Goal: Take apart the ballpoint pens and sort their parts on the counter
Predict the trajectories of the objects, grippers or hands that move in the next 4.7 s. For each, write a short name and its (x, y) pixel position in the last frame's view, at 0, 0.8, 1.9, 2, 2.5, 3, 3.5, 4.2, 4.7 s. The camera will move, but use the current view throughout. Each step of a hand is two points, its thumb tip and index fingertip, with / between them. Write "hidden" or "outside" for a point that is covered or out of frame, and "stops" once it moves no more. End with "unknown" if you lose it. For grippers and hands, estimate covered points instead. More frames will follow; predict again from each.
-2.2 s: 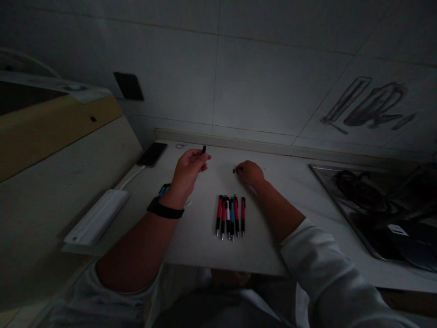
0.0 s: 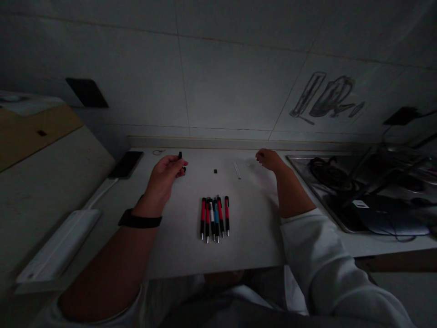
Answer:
black pen grip section: (180, 157) (185, 159) (186, 159) (186, 160) (188, 160) (194, 166) (208, 181) (213, 179) (214, 180)
left hand: (185, 161)/(181, 161) (190, 163)/(185, 163) (191, 164)/(188, 164) (191, 164)/(187, 165) (193, 165)/(190, 165) (198, 171)/(194, 168) (210, 185)/(210, 183) (208, 180)/(209, 181) (208, 180)/(208, 180)
right hand: (258, 157)/(256, 158) (256, 162)/(256, 163) (254, 164)/(252, 163) (252, 165)/(251, 165) (253, 166)/(251, 165) (259, 160)/(255, 156) (213, 182)/(213, 185) (218, 181)/(218, 178) (219, 178)/(218, 184)

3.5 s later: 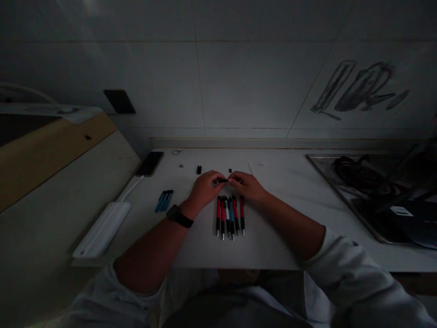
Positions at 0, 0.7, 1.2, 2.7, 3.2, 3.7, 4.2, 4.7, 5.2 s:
left hand: (226, 184)/(226, 182) (223, 179)/(224, 180) (224, 179)/(224, 179) (182, 165)/(183, 165) (182, 166)/(184, 166) (180, 167)/(183, 167) stops

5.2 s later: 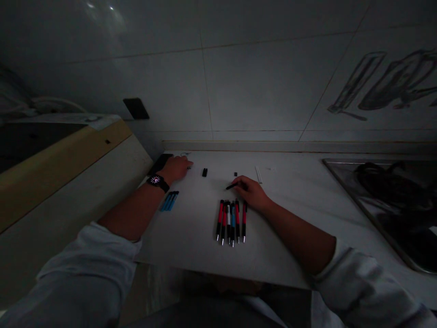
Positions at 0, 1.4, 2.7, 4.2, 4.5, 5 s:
black pen grip section: (232, 186) (204, 172) stops
red ballpoint pen barrel: (244, 216) (244, 216) (250, 201) (228, 178) (226, 177) (225, 176)
black pen grip section: (244, 231) (244, 231) (264, 225) (246, 181) (242, 180) (240, 179)
left hand: (186, 169)/(192, 166) (207, 177)/(209, 170) (227, 187)/(231, 181) (220, 179)/(221, 179) (218, 177)/(219, 176) (217, 175)/(218, 175)
right hand: (235, 188)/(233, 185) (235, 186)/(231, 187) (249, 204)/(246, 193) (243, 183)/(242, 180) (244, 182)/(245, 178) (245, 180)/(246, 182)

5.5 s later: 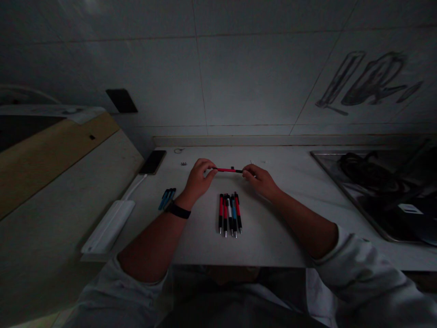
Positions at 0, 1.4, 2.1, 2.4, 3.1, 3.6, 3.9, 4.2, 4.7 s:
red ballpoint pen barrel: (224, 169) (215, 161) (215, 173) (208, 177) (176, 198) stops
black pen grip section: (240, 171) (257, 169) (253, 176) (258, 170) (253, 172) (253, 174) (236, 180) (232, 180) (227, 176)
white ink refill: hidden (238, 164) (236, 179) (244, 173) (241, 171) (239, 169) (246, 165) (245, 167) (245, 169)
left hand: (215, 171)/(216, 170) (207, 162)/(206, 162) (212, 168)/(213, 167) (207, 169)/(205, 166) (180, 190)/(182, 189) (178, 190)/(178, 188) (221, 179)/(219, 174) (232, 188)/(230, 184) (229, 181)/(225, 178)
right hand: (243, 174)/(243, 174) (248, 168)/(248, 169) (249, 178)/(246, 178) (255, 171)/(252, 171) (250, 173)/(248, 173) (246, 173)/(245, 173) (239, 175)/(241, 176) stops

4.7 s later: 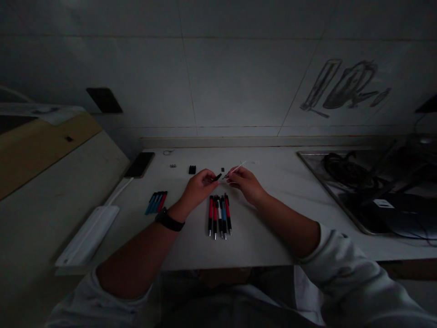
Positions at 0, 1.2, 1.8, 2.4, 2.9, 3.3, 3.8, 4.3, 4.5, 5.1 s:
black pen grip section: (217, 178) (215, 179) (216, 179) (218, 178) (215, 174) (210, 170) (209, 169) stops
white ink refill: (234, 170) (248, 169) (247, 170) hidden hidden hidden hidden hidden hidden hidden
small black pen connector: (221, 174) (220, 177) (220, 178) (223, 175) (226, 174) (226, 166) (225, 169) stops
left hand: (219, 183)/(215, 180) (217, 183)/(213, 180) (217, 183)/(213, 180) (220, 183)/(216, 179) (218, 180)/(214, 177) (212, 175)/(209, 173) (211, 174)/(207, 172) stops
right hand: (229, 174)/(231, 175) (251, 170)/(248, 168) (251, 171)/(248, 170) (227, 179)/(225, 175) (228, 175)/(228, 175) (229, 166)/(227, 166) (229, 167)/(227, 166) (228, 168)/(227, 167) (229, 166)/(228, 165) (225, 184)/(222, 184)

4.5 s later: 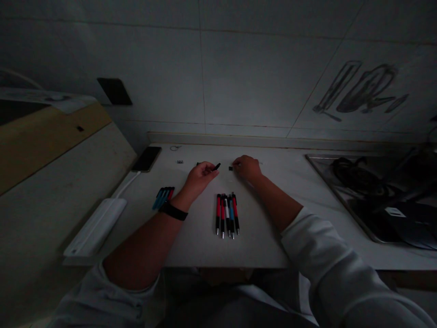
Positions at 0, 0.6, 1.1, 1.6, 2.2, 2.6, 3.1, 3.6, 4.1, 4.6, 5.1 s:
black pen grip section: (216, 167) (214, 166) (215, 167) (215, 168) (215, 169) (216, 169) (217, 169) (218, 170) (222, 179) (227, 177) (228, 177)
left hand: (219, 172)/(215, 170) (216, 171)/(214, 169) (218, 173)/(214, 170) (218, 173)/(214, 171) (218, 174)/(215, 171) (218, 175)/(215, 172) (219, 175)/(216, 172) (219, 175)/(216, 172) (222, 182)/(222, 180) stops
right hand: (236, 165)/(234, 165) (231, 183)/(228, 183) (272, 146)/(272, 147) (270, 163)/(268, 162) (268, 165)/(266, 163) (268, 165)/(266, 163) (269, 165)/(267, 164) (277, 160)/(276, 156) (228, 179)/(228, 180) (232, 176)/(232, 179) (234, 174)/(234, 183)

